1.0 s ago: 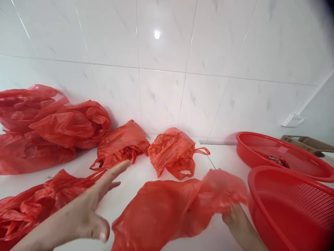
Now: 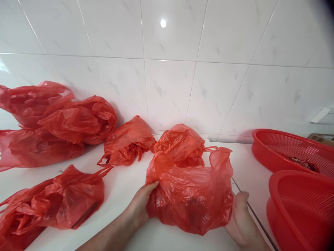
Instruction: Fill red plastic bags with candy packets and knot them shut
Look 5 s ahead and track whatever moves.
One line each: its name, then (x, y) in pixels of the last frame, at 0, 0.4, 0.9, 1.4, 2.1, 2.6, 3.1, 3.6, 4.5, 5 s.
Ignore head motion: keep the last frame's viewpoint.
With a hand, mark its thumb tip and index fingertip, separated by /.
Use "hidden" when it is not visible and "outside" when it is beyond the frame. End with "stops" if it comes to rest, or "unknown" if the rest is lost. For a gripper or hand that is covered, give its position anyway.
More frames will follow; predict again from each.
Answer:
red plastic bag with candy: (190, 197) (193, 199) (185, 213) (187, 212) (181, 215) (183, 232) (186, 227) (183, 230) (193, 217) (194, 213)
left hand: (161, 182)/(165, 183) (163, 197)/(173, 187) (164, 186)/(171, 185) (163, 185)/(169, 190) (168, 186)/(173, 188) (185, 209)/(183, 195) (179, 203)/(182, 210) (175, 215)/(178, 187) (191, 247)/outside outside
right hand: (239, 186)/(211, 177) (221, 189)/(212, 184) (202, 199)/(207, 206) (220, 186)/(206, 193) (208, 198)/(190, 217) (187, 203)/(181, 207) (198, 195)/(188, 199) (187, 222)/(184, 208) (201, 192)/(198, 191) (213, 185)/(210, 182)

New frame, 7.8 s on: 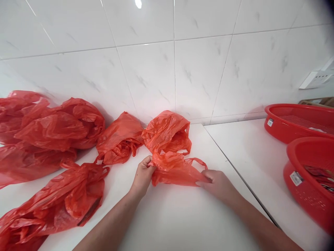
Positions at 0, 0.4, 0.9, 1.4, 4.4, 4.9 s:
thin red plastic bag: (176, 171) (185, 173) (209, 179) (204, 198) (199, 195) (208, 202)
left hand: (160, 164)/(160, 164) (164, 169)/(162, 169) (180, 195)/(191, 197) (191, 187)/(191, 187) (174, 206)/(184, 192) (186, 197)/(191, 184)
right hand: (199, 181)/(206, 185) (222, 164)/(217, 162) (223, 167)/(224, 170) (207, 169)/(205, 171) (213, 171)/(206, 171) (215, 163)/(209, 160)

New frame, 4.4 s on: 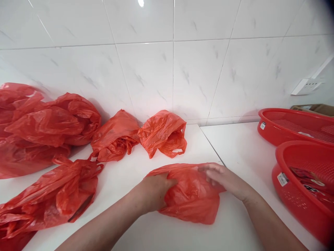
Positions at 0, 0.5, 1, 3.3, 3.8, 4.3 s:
thin red plastic bag: (190, 193) (198, 200) (183, 193) hidden (190, 197) (191, 198)
left hand: (166, 204)/(176, 190) (178, 195)/(183, 182) (158, 189)/(169, 175) unknown
right hand: (206, 170)/(199, 170) (208, 162)/(202, 159) (195, 200)/(184, 181) unknown

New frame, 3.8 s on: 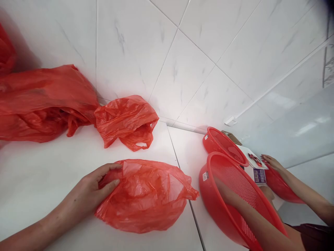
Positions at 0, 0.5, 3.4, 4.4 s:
thin red plastic bag: (145, 195) (147, 197) (137, 200) (144, 195)
handful of red candy packets: hidden (223, 171) (137, 187) (137, 187)

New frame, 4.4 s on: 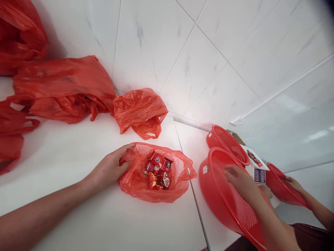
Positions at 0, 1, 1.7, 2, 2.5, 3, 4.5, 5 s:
thin red plastic bag: (156, 174) (169, 166) (154, 164) (154, 164) (145, 173) (132, 183) (138, 195) (142, 199)
left hand: (132, 160)/(135, 145) (134, 135)/(138, 131) (77, 180)/(70, 93) (131, 171)/(132, 127) (134, 152)/(139, 148) (134, 156)/(137, 162) (144, 161)/(150, 163) (145, 183)/(159, 179)

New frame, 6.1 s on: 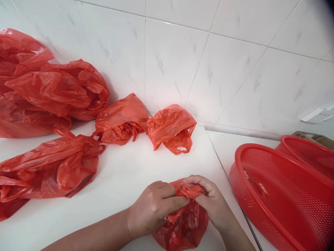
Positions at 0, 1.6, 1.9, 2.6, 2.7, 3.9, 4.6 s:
thin red plastic bag: (184, 220) (160, 180) (32, 150) (69, 152) stops
red bag of spare bags: (172, 128) (172, 128) (172, 128) (172, 128) (172, 128) (171, 123) (172, 120)
left hand: (177, 205)/(187, 202) (136, 190)/(156, 170) (23, 156)/(4, 136) unknown

